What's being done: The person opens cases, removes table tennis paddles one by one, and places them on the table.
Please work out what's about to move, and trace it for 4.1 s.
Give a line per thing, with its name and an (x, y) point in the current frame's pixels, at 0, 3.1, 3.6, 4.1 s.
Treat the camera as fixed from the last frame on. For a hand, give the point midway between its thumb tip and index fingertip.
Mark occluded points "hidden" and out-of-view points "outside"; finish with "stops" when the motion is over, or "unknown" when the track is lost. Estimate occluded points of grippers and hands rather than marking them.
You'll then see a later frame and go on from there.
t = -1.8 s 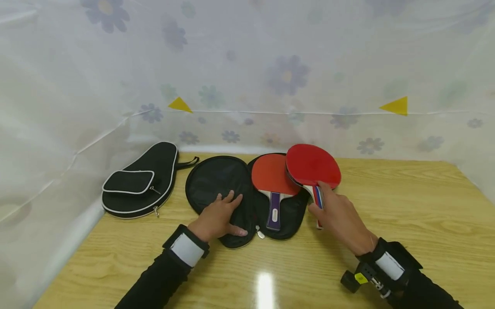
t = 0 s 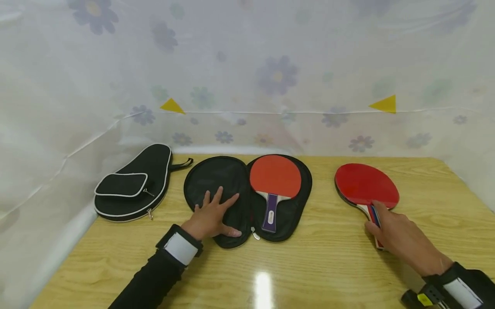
red paddle with striped handle: (367, 192) hidden hidden (441, 182)

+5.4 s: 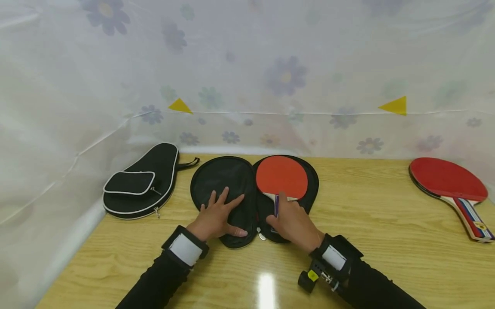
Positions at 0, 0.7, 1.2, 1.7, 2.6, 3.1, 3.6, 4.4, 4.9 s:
orange-red paddle with purple handle: (282, 185) (297, 174) (334, 177) (349, 183) (349, 186) (348, 185) (351, 186) (363, 186) (370, 185)
right hand: (276, 209) (297, 199) (332, 198) (348, 202) (349, 207) (351, 208) (356, 208) (370, 208) (379, 207)

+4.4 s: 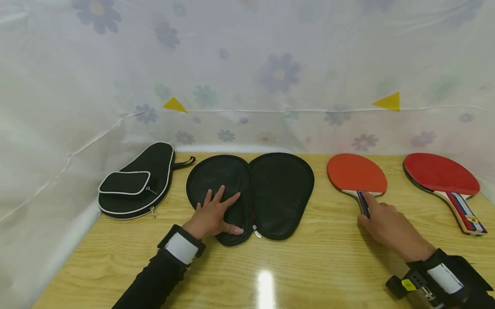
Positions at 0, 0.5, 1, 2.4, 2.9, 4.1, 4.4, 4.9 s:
orange-red paddle with purple handle: (358, 182) (365, 182) (373, 182) (383, 183) stops
maroon paddle case with black lining: hidden hidden hidden hidden (251, 196) (264, 192) (264, 188) hidden
right hand: (365, 204) (374, 203) (383, 203) (334, 200) (293, 216) (273, 222) (272, 223) unknown

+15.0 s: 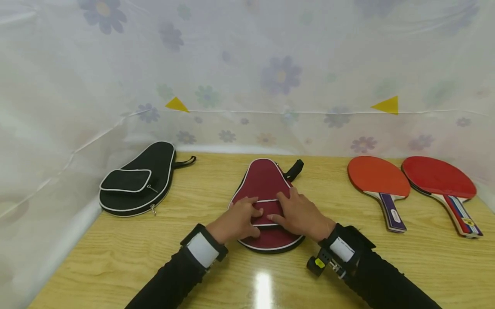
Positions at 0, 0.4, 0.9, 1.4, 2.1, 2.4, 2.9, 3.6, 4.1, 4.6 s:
maroon paddle case with black lining: (266, 206) (266, 206) (266, 206) (266, 207) (266, 207) (267, 205) (268, 196) (269, 191) (269, 190) (260, 190)
left hand: (263, 223) (261, 221) (260, 220) (259, 220) (266, 239) (267, 236) (270, 225) (273, 219) (275, 219) (265, 218)
right hand: (277, 210) (278, 211) (279, 212) (275, 214) (275, 239) (275, 236) (276, 225) (277, 219) (279, 211) (278, 211)

